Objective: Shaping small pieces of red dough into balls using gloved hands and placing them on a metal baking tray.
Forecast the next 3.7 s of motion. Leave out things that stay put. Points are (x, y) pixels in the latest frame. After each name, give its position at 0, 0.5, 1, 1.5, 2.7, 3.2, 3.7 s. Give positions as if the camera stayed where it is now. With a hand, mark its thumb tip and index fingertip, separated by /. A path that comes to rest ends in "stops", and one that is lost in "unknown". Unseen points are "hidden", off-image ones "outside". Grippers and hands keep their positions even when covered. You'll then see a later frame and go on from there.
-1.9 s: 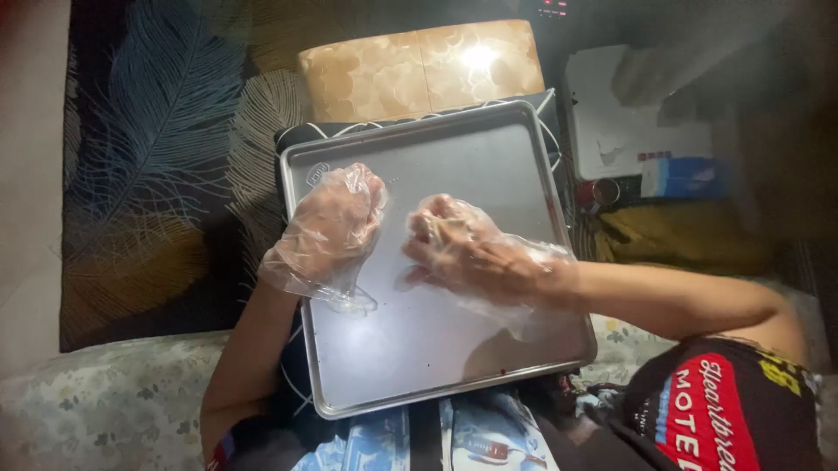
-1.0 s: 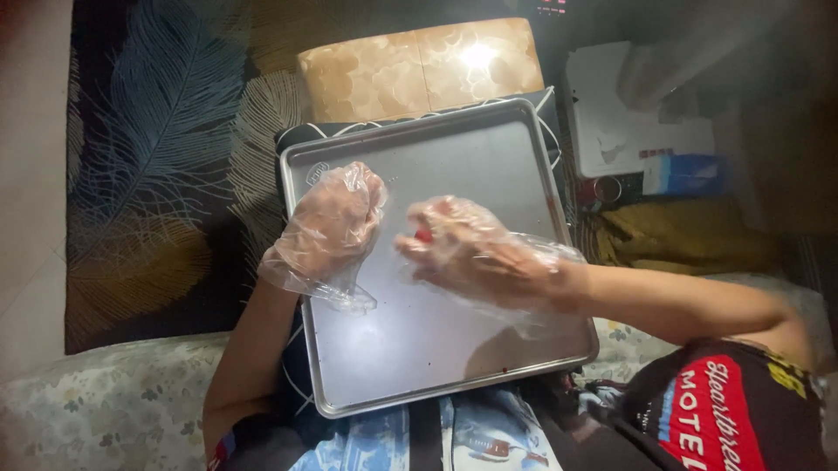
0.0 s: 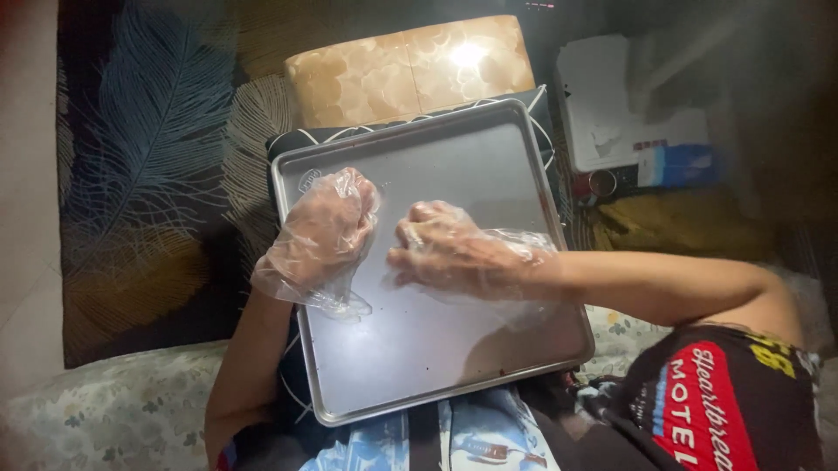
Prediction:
left hand: (373, 202)/(363, 212) (380, 217)/(359, 209) (463, 274)/(468, 261) (470, 256)/(435, 233) (448, 251)/(437, 211) (469, 267)/(442, 245) (480, 259)/(476, 240)
right hand: (395, 288)/(401, 266) (402, 287)/(371, 253) (478, 214)/(460, 209) (475, 211)/(462, 212) (467, 218)/(450, 205) (472, 228)/(457, 211) (467, 217)/(454, 208)

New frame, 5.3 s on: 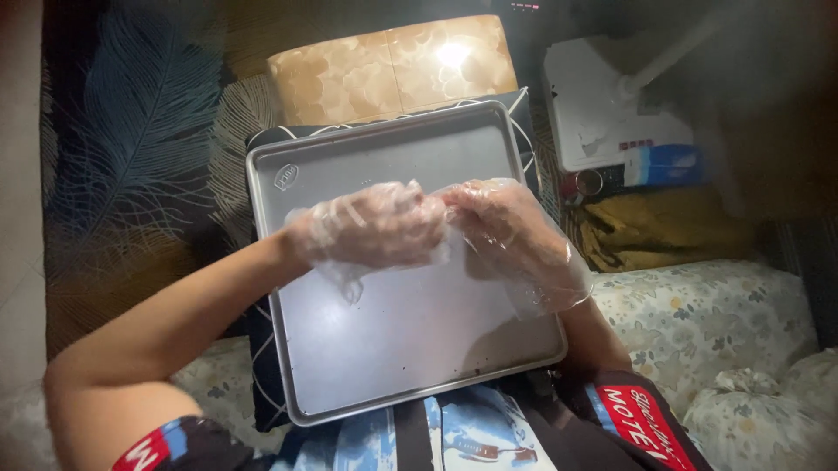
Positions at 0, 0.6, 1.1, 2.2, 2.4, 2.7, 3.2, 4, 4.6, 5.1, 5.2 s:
left hand: (432, 255)/(434, 224) (445, 261)/(423, 239) (414, 238)/(424, 234) (438, 254)/(409, 248) (444, 281)/(425, 241) (426, 276)/(421, 264) (434, 269)/(420, 239) (433, 247)/(440, 243) (432, 252)/(424, 241) (421, 300)/(421, 250) (416, 301)/(413, 274)
right hand: (445, 215)/(435, 212) (441, 212)/(418, 203) (438, 213)/(417, 210) (435, 220)/(419, 209) (434, 220)/(413, 208) (432, 216)/(418, 209) (437, 219)/(424, 206) (444, 218)/(429, 213) (437, 219)/(431, 205) (437, 217)/(421, 209) (436, 219)/(421, 212)

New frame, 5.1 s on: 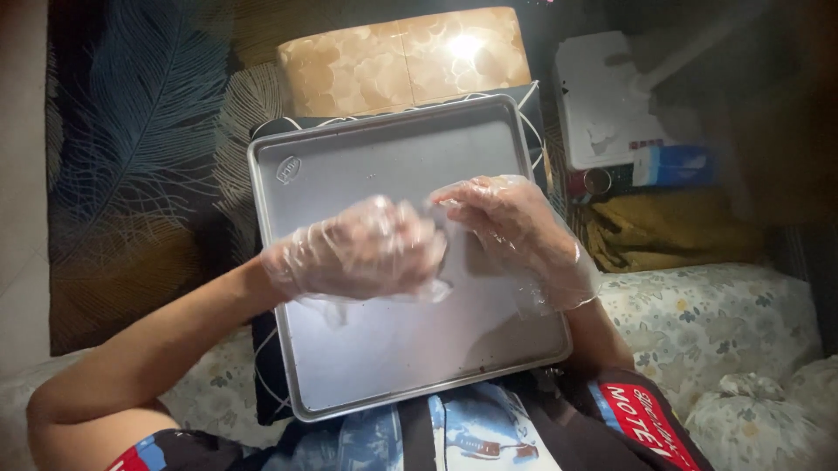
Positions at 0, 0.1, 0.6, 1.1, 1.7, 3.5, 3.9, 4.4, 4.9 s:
small piece of red dough: hidden hidden (431, 247) hidden hidden hidden hidden (424, 227) (411, 218)
left hand: (429, 293)/(430, 243) (423, 294)/(421, 268) (449, 250)/(418, 240) (428, 245)/(424, 232) (440, 286)/(447, 240) (449, 241)/(430, 220) (439, 269)/(429, 252) (447, 276)/(425, 242) (440, 230)/(432, 239)
right hand: (448, 211)/(432, 201) (447, 212)/(432, 205) (447, 210)/(433, 205) (445, 210)/(435, 201) (448, 217)/(437, 207) (456, 202)/(439, 226) (436, 214)/(434, 207) (439, 228)/(437, 205) (461, 195)/(451, 226)

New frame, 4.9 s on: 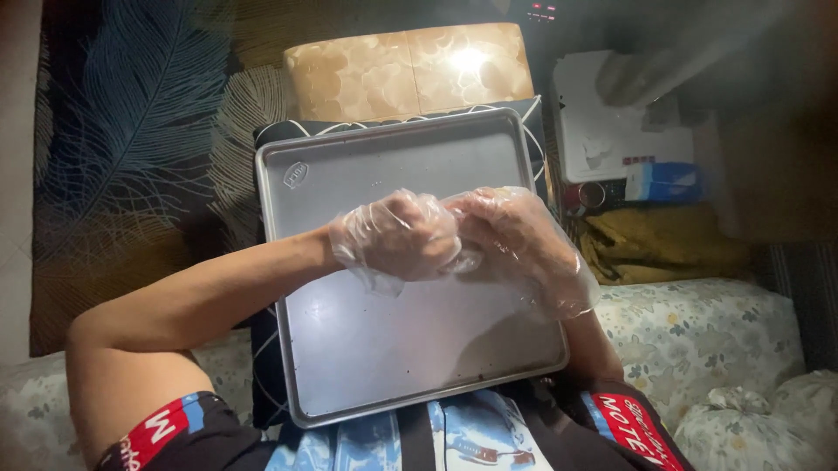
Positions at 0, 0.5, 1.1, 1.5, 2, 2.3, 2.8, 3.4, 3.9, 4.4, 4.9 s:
left hand: (447, 234)/(438, 244) (420, 254)/(425, 250) (446, 239)/(456, 240) (431, 263)/(433, 262) (464, 260)/(446, 234) (419, 250)/(421, 247) (450, 233)/(432, 234) (447, 264)/(442, 240) (454, 291)/(435, 241) (444, 256)/(423, 250) (444, 276)/(453, 268)
right hand: (472, 200)/(461, 231) (461, 210)/(477, 238) (464, 210)/(447, 219) (451, 230)/(443, 219) (461, 222)/(449, 210) (448, 224)/(443, 203) (452, 225)/(453, 220) (449, 229)/(454, 216) (448, 226)/(439, 212) (448, 205)/(442, 204) (472, 206)/(465, 225)

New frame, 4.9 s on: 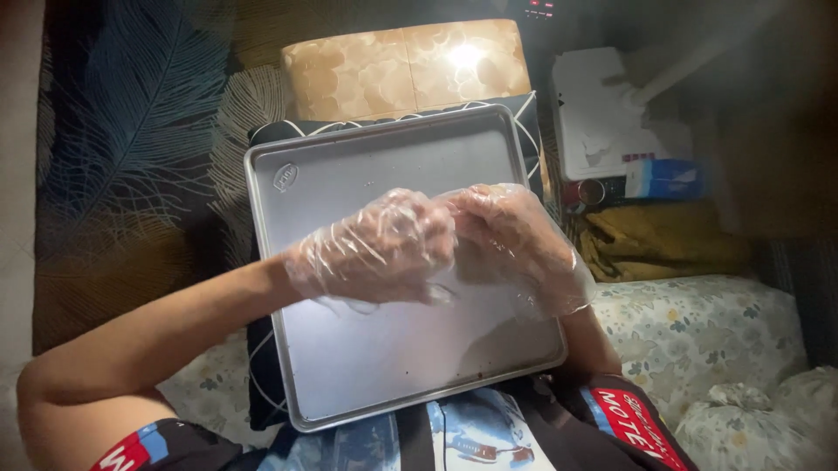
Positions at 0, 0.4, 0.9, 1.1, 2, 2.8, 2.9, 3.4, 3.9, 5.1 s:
left hand: (442, 272)/(451, 264) (444, 258)/(432, 250) (433, 274)/(423, 231) (418, 257)/(420, 245) (432, 262)/(414, 257) (429, 282)/(436, 264) (439, 287)/(442, 258) (460, 244)/(423, 233) (446, 260)/(435, 249) (450, 257)/(441, 231)
right hand: (470, 201)/(463, 220) (433, 230)/(434, 212) (446, 205)/(442, 202) (447, 213)/(444, 201) (442, 238)/(430, 208) (432, 228)/(434, 220) (443, 230)/(445, 223) (428, 226)/(432, 222) (444, 230)/(437, 218) (460, 219)/(458, 157)

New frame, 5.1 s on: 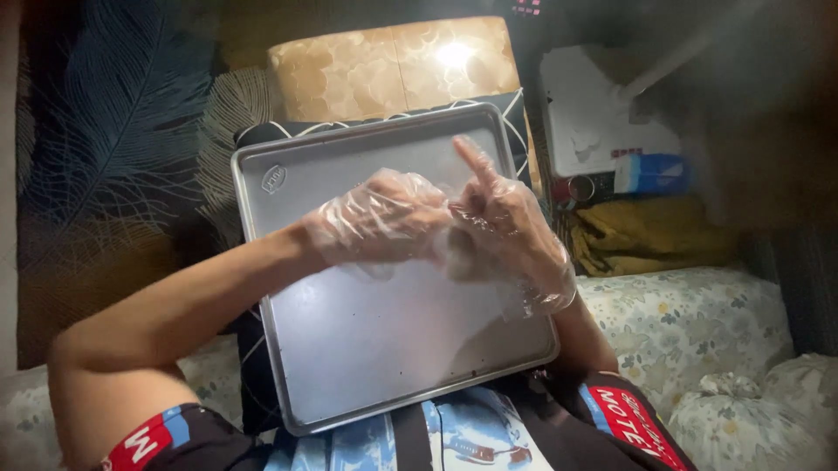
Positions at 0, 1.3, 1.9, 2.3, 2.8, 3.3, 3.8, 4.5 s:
small piece of red dough: hidden (391, 223) (384, 245) (383, 268) (374, 262) (387, 263) (400, 264) (376, 255)
left hand: (443, 256)/(434, 230) (293, 211)/(306, 216) (299, 213)/(301, 221) (309, 214)/(310, 232) (314, 230)/(311, 243) (322, 221)/(316, 238) (328, 205)/(323, 224) (324, 212)/(325, 230)
right hand: (452, 218)/(449, 156) (400, 267)/(399, 254) (359, 291)/(376, 237) (367, 291)/(378, 263) (366, 314)/(365, 253) (342, 299)/(341, 271) (412, 284)/(390, 258) (353, 274)/(368, 251)

